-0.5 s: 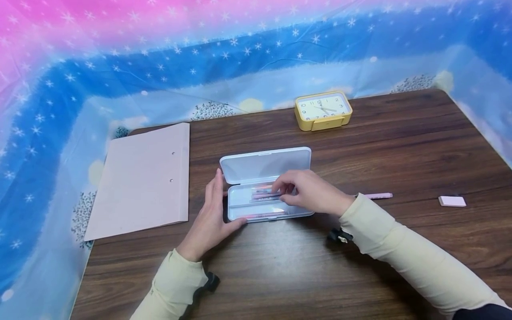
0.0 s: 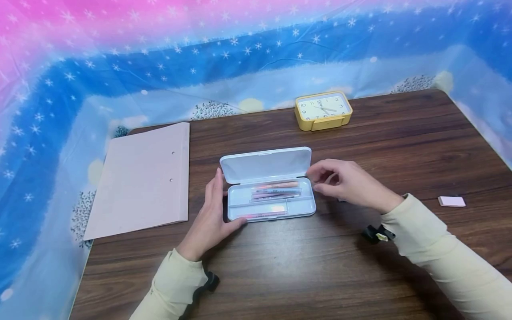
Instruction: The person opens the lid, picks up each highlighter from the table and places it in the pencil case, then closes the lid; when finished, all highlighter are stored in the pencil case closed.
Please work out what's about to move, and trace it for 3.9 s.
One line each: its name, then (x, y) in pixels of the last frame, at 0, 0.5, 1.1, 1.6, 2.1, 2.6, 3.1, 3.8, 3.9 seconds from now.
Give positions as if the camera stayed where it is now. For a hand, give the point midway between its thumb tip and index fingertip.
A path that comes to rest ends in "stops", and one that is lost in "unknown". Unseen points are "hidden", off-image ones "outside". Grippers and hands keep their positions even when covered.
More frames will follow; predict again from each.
pink highlighter: (367, 197) (367, 197) (364, 197) (364, 196) (364, 195) (351, 189) (326, 191) (282, 197) (276, 200)
right hand: (304, 180) (346, 181) (360, 189) (357, 193) (358, 194) (349, 188) (320, 189) (281, 195) (275, 197)

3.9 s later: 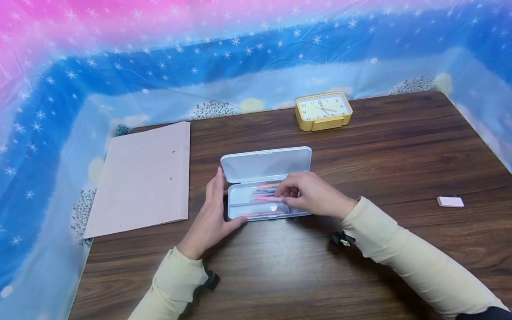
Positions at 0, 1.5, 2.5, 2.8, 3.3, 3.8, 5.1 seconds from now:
pink highlighter: (276, 199) (261, 209) (264, 209) (264, 209) (264, 209) (264, 209) hidden
left hand: (231, 191) (231, 192) (232, 192) (231, 192) (230, 192) (224, 174) unknown
right hand: (275, 197) (259, 200) (290, 147) (298, 147) (297, 153) (299, 163) unknown

